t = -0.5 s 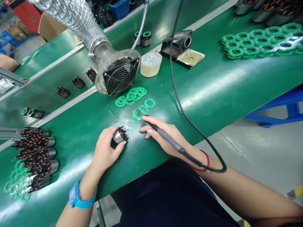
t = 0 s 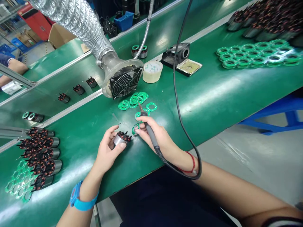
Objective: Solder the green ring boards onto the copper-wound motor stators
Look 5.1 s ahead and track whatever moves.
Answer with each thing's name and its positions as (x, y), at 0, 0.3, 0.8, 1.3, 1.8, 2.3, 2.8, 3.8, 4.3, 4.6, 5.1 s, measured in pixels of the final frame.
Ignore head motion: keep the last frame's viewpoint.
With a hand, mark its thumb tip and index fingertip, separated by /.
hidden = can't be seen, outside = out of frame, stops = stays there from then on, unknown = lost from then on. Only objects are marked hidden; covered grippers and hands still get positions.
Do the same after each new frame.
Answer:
grey soldering iron: (151, 132) (147, 129) (152, 122) (154, 107) (152, 104) (152, 106) (154, 105) (139, 134) (140, 130) (129, 131) (130, 132)
copper-wound motor stator: (122, 140) (128, 142) (129, 134) (129, 134) (129, 134) (129, 134) (129, 134) (129, 134) (129, 134) (127, 133) (126, 133)
green ring board: (136, 129) (133, 138) (134, 131) (134, 131) (134, 131) (134, 131) (134, 131) (134, 132) (133, 128) (126, 130) (125, 131)
bunch of copper-wound stators: (79, 90) (79, 90) (79, 90) (79, 90) (74, 93) (87, 84) (82, 88) (62, 137) stops
left hand: (126, 142)/(119, 127) (133, 146)/(129, 134) (96, 125)/(94, 118) (54, 99)/(48, 99) (70, 94)/(66, 92) (90, 87)/(87, 82) (86, 91)/(84, 89) (119, 143)/(118, 139) (125, 146)/(125, 150) (120, 138)/(121, 127) (122, 138)/(123, 127)
right hand: (138, 131)/(137, 122) (133, 129)/(131, 118) (138, 124)/(134, 110) (147, 108)/(143, 102) (146, 108)/(142, 103) (147, 107)/(142, 102) (148, 106)/(143, 101) (130, 141)/(124, 127) (130, 134)/(128, 121) (127, 133)/(118, 123) (124, 136)/(119, 125)

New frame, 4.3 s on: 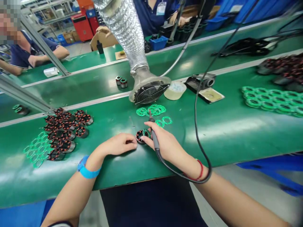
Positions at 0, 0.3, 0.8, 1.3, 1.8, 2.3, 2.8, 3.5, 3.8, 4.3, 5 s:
grey soldering iron: (154, 136) (144, 133) (144, 135) (140, 131) (150, 138) (155, 134) (156, 136) (146, 131) (144, 137) (154, 140) (171, 136)
copper-wound motor stator: (141, 137) (139, 136) (138, 135) (135, 135) (140, 135) (142, 137) (140, 136) (138, 133) (138, 139) (138, 136) (138, 136)
green ring board: (146, 133) (140, 132) (138, 133) (139, 133) (141, 133) (143, 136) (141, 134) (139, 131) (138, 138) (138, 134) (138, 135)
left hand: (137, 146)/(135, 149) (133, 137)/(136, 128) (135, 138)/(138, 129) (137, 136)/(138, 130) (140, 137)/(142, 129) (143, 139)/(146, 131) (144, 134)/(144, 127) (131, 137)/(131, 140) (139, 135)/(134, 136) (133, 132)/(131, 136) (130, 132)/(129, 135)
right hand: (144, 137)/(145, 124) (142, 135)/(136, 123) (139, 136)/(136, 126) (140, 132)/(132, 126) (146, 137)/(140, 126) (151, 134)/(146, 124) (150, 135)/(148, 125) (138, 135)/(137, 123) (138, 141)/(134, 129) (145, 136)/(140, 127) (155, 133)/(150, 131)

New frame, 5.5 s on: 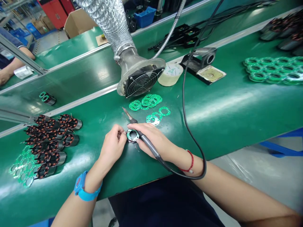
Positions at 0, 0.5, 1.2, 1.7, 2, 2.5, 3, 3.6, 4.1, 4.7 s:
grey soldering iron: (143, 137) (146, 132) (148, 139) (173, 136) (172, 136) (142, 136) (143, 133) (146, 140) (175, 137) (173, 138)
right hand: (140, 138)/(128, 127) (136, 135)/(134, 121) (139, 135)/(132, 130) (153, 135)/(147, 134) (153, 134)/(146, 134) (141, 138)/(128, 128) (134, 139)/(130, 124) (139, 138)/(130, 131) (154, 136)/(147, 132) (153, 137)/(148, 134)

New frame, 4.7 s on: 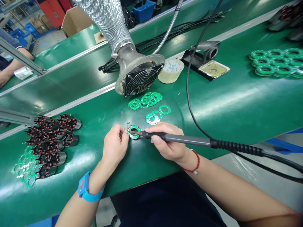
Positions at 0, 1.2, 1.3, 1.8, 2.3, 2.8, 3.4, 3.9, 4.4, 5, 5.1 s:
grey soldering iron: (173, 137) (143, 131) (142, 130) (144, 128) (145, 129) (147, 130) (166, 116) (149, 121) (145, 124) (179, 136) (179, 135)
copper-wound motor stator: (134, 133) (133, 132) (132, 130) (135, 128) (135, 129) (122, 122) (91, 110) stops
green ring board: (134, 132) (133, 129) (132, 127) (135, 126) (136, 127) (122, 119) (88, 107) stops
copper-wound motor stator: hidden hidden hidden hidden hidden hidden (99, 123) (127, 135) (124, 134) (130, 136) (129, 135)
left hand: (124, 132)/(124, 136) (132, 136)/(133, 123) (133, 136)/(132, 121) (133, 139)/(130, 122) (133, 138)/(132, 124) (125, 127)/(119, 120) (111, 131)/(104, 120) (126, 150)/(123, 130) (125, 141)/(124, 126) (131, 142)/(134, 127) (131, 142)/(133, 128)
right hand: (152, 136)/(146, 134) (133, 137)/(130, 122) (133, 135)/(130, 120) (135, 131)/(133, 119) (136, 130)/(133, 120) (136, 133)/(135, 118) (156, 117)/(153, 109) (142, 127)/(138, 116) (142, 129)/(135, 120) (163, 133)/(158, 130) (164, 133)/(160, 130)

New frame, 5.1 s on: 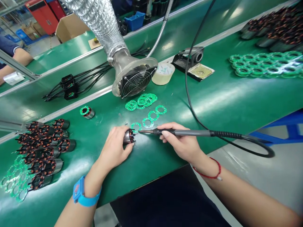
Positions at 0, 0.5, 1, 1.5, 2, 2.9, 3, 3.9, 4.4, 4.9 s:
grey soldering iron: (176, 132) (175, 132) (174, 133) (169, 138) (159, 131) (151, 130) (148, 130) (147, 134) (153, 134) (140, 133)
copper-wound motor stator: (128, 136) (126, 134) (126, 135) (127, 135) (131, 137) (136, 136) (137, 135) (135, 134) (135, 136) (131, 134)
green ring board: (136, 127) (136, 127) (136, 127) (136, 127) (141, 127) (143, 132) (141, 131) (136, 132) (136, 134) (132, 132)
left hand: (130, 143)/(131, 129) (129, 140)/(129, 128) (129, 140)/(129, 129) (129, 140)/(130, 129) (133, 143)/(128, 125) (124, 143)/(132, 134) (122, 142)/(132, 134) (139, 136)/(138, 125) (138, 137)/(139, 128) (129, 140)/(127, 126)
right hand: (162, 131)/(158, 130) (159, 132)/(155, 129) (158, 133)/(154, 130) (154, 134)/(147, 125) (144, 128)/(144, 117) (140, 139)/(138, 121) (138, 136)/(135, 120) (144, 133)/(136, 122) (146, 133)/(142, 121) (136, 137)/(125, 126)

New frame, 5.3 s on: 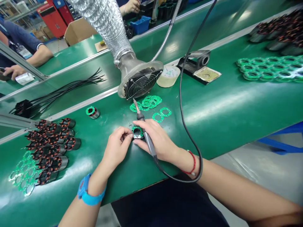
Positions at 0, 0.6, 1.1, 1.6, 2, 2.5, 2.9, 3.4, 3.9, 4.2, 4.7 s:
grey soldering iron: (145, 132) (167, 130) (177, 132) (146, 133) (151, 128) (147, 138) (169, 133) (172, 136) (146, 133) (144, 133) (148, 141)
right hand: (135, 140)/(132, 123) (150, 129)/(145, 121) (158, 131)/(151, 130) (143, 137)/(131, 125) (142, 132)/(138, 116) (140, 138)/(132, 129) (152, 132)/(147, 125) (153, 134)/(147, 129) (140, 137)/(132, 123) (134, 142)/(132, 125) (140, 139)/(132, 131)

